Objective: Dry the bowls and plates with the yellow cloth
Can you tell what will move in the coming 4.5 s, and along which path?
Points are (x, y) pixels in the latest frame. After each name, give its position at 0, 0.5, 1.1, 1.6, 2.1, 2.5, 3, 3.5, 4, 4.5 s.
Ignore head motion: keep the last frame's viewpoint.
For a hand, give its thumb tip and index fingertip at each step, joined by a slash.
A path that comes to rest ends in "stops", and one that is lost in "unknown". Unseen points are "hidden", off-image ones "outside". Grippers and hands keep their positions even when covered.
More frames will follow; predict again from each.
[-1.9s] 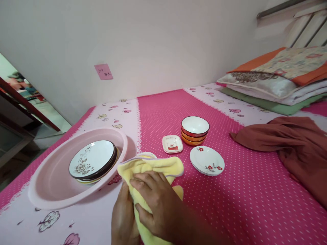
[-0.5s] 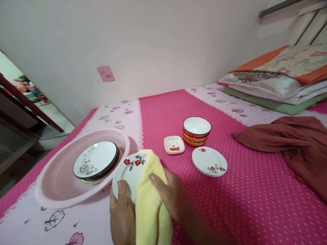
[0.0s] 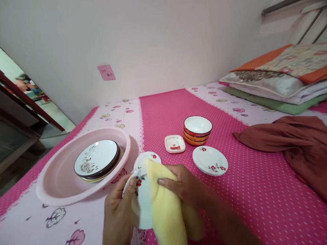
yellow cloth: (169, 204) (174, 201) (159, 201) (163, 202) (158, 202) (181, 199) (185, 198) (189, 197) stops
small white plate with red flowers: (143, 199) (152, 193) (137, 180) (140, 184) (137, 179) (128, 182) (138, 182) (143, 178) (183, 152) (210, 154)
left hand: (138, 177)/(139, 174) (140, 175)/(141, 175) (122, 177)/(131, 179) (132, 173)/(133, 171) (119, 176)/(128, 175) (107, 183)/(115, 178) (115, 178)/(125, 173) (139, 184)/(133, 178) unknown
right hand: (157, 181)/(153, 182) (161, 179)/(156, 181) (153, 174)/(148, 178) (154, 179)/(151, 182) (150, 175)/(146, 180) (167, 175)/(167, 176) (162, 170)/(160, 174) (161, 169)/(167, 174) (202, 146)/(204, 152) (222, 148)/(226, 158)

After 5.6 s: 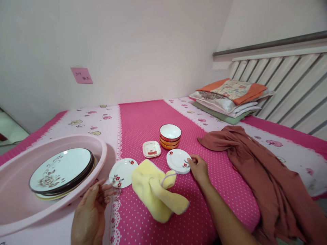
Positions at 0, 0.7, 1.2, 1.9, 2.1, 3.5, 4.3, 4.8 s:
yellow cloth: (157, 191) (152, 194) (152, 191) (155, 188) (155, 183) (153, 187) (140, 195) (145, 203)
small white plate with red flowers: (124, 173) (124, 173) (124, 173) (128, 179) (134, 181) (130, 183) (135, 191) (135, 189)
left hand: (101, 183)/(104, 180) (105, 187)/(105, 184) (114, 181)/(113, 179) (129, 189)/(124, 176) (136, 188)/(133, 175) (112, 181)/(124, 170) (127, 181)/(132, 179) (138, 186)/(137, 180)
right hand: (187, 157)/(189, 157) (139, 187)/(141, 170) (140, 179)/(141, 174) (151, 169)/(149, 167) (154, 163)/(153, 160) (154, 171)/(152, 178) (128, 213)/(120, 199) (165, 159)/(162, 157)

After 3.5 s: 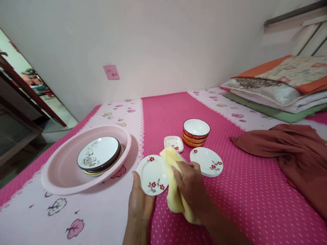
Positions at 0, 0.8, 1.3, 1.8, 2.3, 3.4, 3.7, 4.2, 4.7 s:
yellow cloth: (176, 185) (162, 189) (168, 200) (165, 198) (171, 206) (173, 215) stops
small white plate with red flowers: (153, 175) (157, 184) (158, 183) (155, 184) hidden hidden (150, 177) stops
left hand: (136, 169)/(146, 161) (149, 172)/(153, 170) (160, 179)/(159, 173) (156, 173)/(160, 170) unknown
right hand: (176, 167)/(174, 174) (150, 202)/(142, 187) (190, 156)/(186, 154) (161, 182)/(161, 161) (164, 172)/(167, 171) (182, 159)/(179, 155) (177, 166)/(176, 159) (171, 175)/(166, 169) (170, 175)/(171, 166)

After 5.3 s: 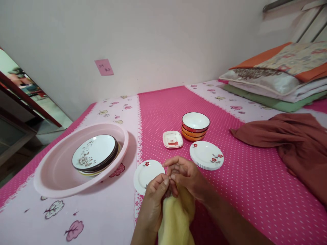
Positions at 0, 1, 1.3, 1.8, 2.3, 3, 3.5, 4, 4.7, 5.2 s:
yellow cloth: (176, 216) (176, 216) (176, 216) (176, 216) (171, 202) (165, 187) (161, 185) (155, 190) (157, 189) (157, 177)
small white plate with red flowers: (149, 176) (149, 176) (149, 176) (149, 176) (150, 178) (163, 200) (149, 179) (142, 179) (144, 176) (145, 177)
left hand: (170, 177)/(173, 189) (170, 177)/(175, 189) (171, 176)/(174, 190) (155, 171)/(157, 173) (143, 174)/(139, 173) (166, 184)/(165, 176) (140, 170)/(137, 166) (133, 171)/(140, 173) (138, 169)/(143, 174) (140, 171)/(150, 162)

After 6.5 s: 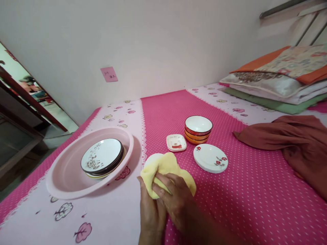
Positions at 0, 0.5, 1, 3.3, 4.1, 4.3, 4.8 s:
yellow cloth: (167, 176) (175, 174) (173, 184) (174, 195) stops
small white plate with red flowers: (157, 171) (163, 175) (136, 169) (209, 155) (208, 156) (209, 156) (213, 155)
left hand: (142, 176)/(153, 165) (153, 172)/(159, 162) (122, 174)/(123, 160) (164, 173)/(167, 170) stops
right hand: (163, 196)/(150, 183) (176, 169)/(170, 157) (157, 206)/(154, 197) (219, 146)/(221, 150) (219, 149)/(220, 151) (220, 148)/(222, 150) (226, 149)/(219, 129)

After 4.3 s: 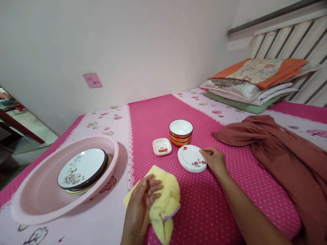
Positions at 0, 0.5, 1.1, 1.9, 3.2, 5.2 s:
yellow cloth: (161, 201) (161, 201) (161, 201) (161, 201) (161, 201) (151, 200)
left hand: (149, 179)/(153, 176) (150, 179)/(153, 176) (155, 188)/(155, 188) (159, 190)/(161, 192) (151, 184)/(150, 185) unknown
right hand: (200, 149)/(203, 151) (197, 152)/(192, 134) (160, 175)/(156, 173) (158, 184)/(156, 178) (153, 189)/(147, 182) (153, 191)/(147, 195)

